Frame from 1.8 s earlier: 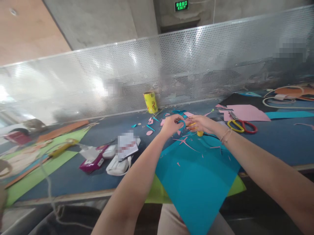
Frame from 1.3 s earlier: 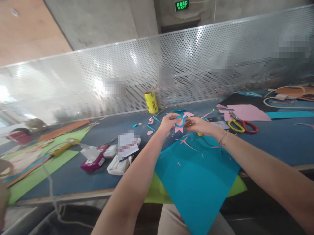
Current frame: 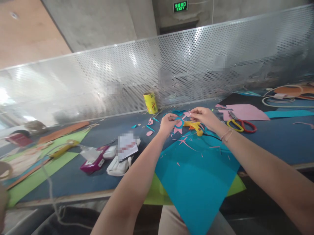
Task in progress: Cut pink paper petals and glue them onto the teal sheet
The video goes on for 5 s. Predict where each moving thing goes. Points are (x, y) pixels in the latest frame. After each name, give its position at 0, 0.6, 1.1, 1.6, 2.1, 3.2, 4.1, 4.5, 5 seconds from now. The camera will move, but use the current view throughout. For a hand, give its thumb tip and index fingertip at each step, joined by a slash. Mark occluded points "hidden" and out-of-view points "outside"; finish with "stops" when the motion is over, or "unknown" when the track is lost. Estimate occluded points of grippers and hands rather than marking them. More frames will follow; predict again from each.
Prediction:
yellow hot glue gun: (195, 126) (195, 126) (195, 126) (195, 126) (195, 126) (195, 126) (192, 125) (193, 119) (199, 102)
pink and teal paper flower: (179, 125) (182, 125) (184, 126) (185, 126) (186, 129) (186, 129) (182, 130) (182, 128) hidden
left hand: (181, 121)/(177, 118) (185, 125)/(184, 121) (185, 124)/(186, 121) (186, 125)/(187, 123) (188, 125)/(185, 121) (188, 125)/(187, 121) (183, 127)/(183, 124) (182, 126)/(184, 120) (182, 121)/(183, 122)
right hand: (190, 115)/(190, 114) (189, 117)/(189, 119) (188, 118)/(188, 120) (188, 118)/(188, 121) (188, 116)/(186, 118) (189, 116)/(188, 119) (193, 130)/(197, 131) (192, 125)/(194, 128) (190, 113)/(194, 111)

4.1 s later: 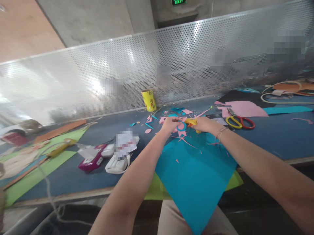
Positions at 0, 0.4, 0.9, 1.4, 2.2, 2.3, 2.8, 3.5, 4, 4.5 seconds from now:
yellow hot glue gun: (191, 122) (192, 116) (198, 99) (193, 102) (193, 101) (192, 103) (190, 114) (190, 111) (192, 105) (194, 102)
left hand: (182, 124)/(182, 121) (181, 123)/(183, 118) (181, 118)/(182, 120) (182, 119)/(184, 123) (184, 124)/(185, 123) (186, 128)/(185, 127) (182, 120)/(182, 113) (184, 118)/(183, 116) (187, 120)/(187, 122) (170, 123)/(172, 125)
right hand: (192, 127)/(196, 128) (191, 123)/(193, 125) (189, 110)/(193, 108) (184, 114)/(188, 112) (188, 114)/(190, 109) (189, 115)/(190, 110) (190, 126)/(188, 119) (191, 123)/(191, 117) (190, 117)/(193, 113) (191, 115)/(194, 111)

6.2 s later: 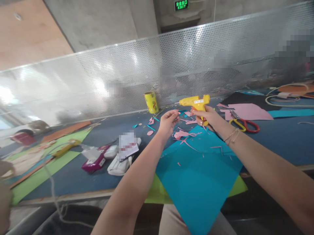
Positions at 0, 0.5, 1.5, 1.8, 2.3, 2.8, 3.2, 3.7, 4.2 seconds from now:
yellow hot glue gun: (196, 102) (193, 107) (192, 109) (191, 109) (193, 109) (212, 106) (191, 120) (190, 131) (190, 131)
small pink paper petal: (177, 112) (173, 114) (173, 114) (173, 115) (173, 115) (175, 115) (175, 114) (184, 115) (189, 113)
left hand: (179, 113)/(178, 112) (174, 114)/(173, 114) (175, 115)/(174, 116) (175, 115)/(174, 116) (175, 115)/(175, 116) (178, 114)/(176, 116) (178, 113)/(177, 116) (184, 114)/(183, 116) (179, 125)/(180, 121)
right hand: (192, 111)/(192, 113) (188, 116)/(195, 121) (188, 118)/(193, 121) (188, 119)/(192, 122) (189, 117)/(193, 121) (204, 110)/(204, 112) (190, 126)/(192, 122) (186, 116)/(184, 119) (189, 113)/(189, 114)

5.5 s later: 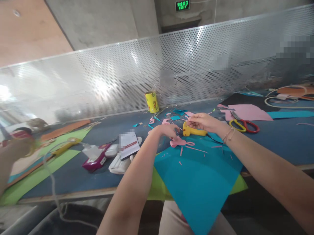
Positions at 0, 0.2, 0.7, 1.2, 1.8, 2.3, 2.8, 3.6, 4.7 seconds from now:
pink and teal paper flower: (177, 142) (177, 142) (178, 143) (179, 134) (184, 121) (186, 123) stops
small pink paper petal: (186, 120) (186, 120) (184, 120) (184, 120) (187, 113) (189, 116) (189, 120) stops
right hand: (188, 120)/(187, 122) (188, 121)/(187, 123) (183, 127)/(184, 129) (186, 126)/(186, 125) (188, 120)/(189, 120) (190, 118)/(190, 119) (190, 120)/(190, 121) (190, 121)/(188, 123) (193, 109)/(192, 111)

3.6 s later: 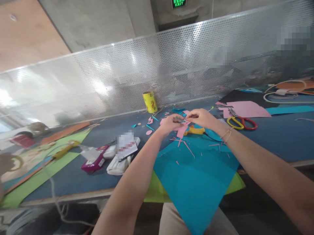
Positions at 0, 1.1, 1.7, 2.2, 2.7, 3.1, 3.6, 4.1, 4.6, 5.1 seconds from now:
small pink paper petal: (186, 121) (186, 118) (186, 115) (185, 113) (187, 115) stops
left hand: (184, 126)/(184, 121) (184, 122)/(181, 118) (184, 120)/(182, 117) (184, 118)/(185, 114) (185, 120)/(184, 116) (186, 120)/(183, 115) (186, 119)/(183, 116) (184, 120)/(181, 116) unknown
right hand: (187, 120)/(185, 122) (190, 108)/(189, 110) (183, 120)/(186, 119) (184, 119)/(184, 117) (187, 115)/(185, 113) (187, 115)/(185, 113) (188, 116)/(186, 115) (187, 116)/(184, 108) (189, 115)/(184, 111) (188, 115)/(184, 117)

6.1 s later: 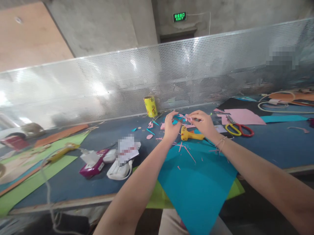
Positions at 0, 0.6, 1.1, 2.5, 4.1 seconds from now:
pink and teal paper flower: (181, 119) (182, 117) (184, 119) (183, 120) (184, 147)
left hand: (181, 121)/(179, 115) (184, 120)/(179, 124) (186, 122)/(181, 124) (184, 124)/(181, 124) (173, 125)/(173, 124)
right hand: (189, 120)/(186, 120) (190, 120)/(188, 113) (186, 124)/(186, 123) (186, 126)/(186, 125) (191, 138)/(187, 134)

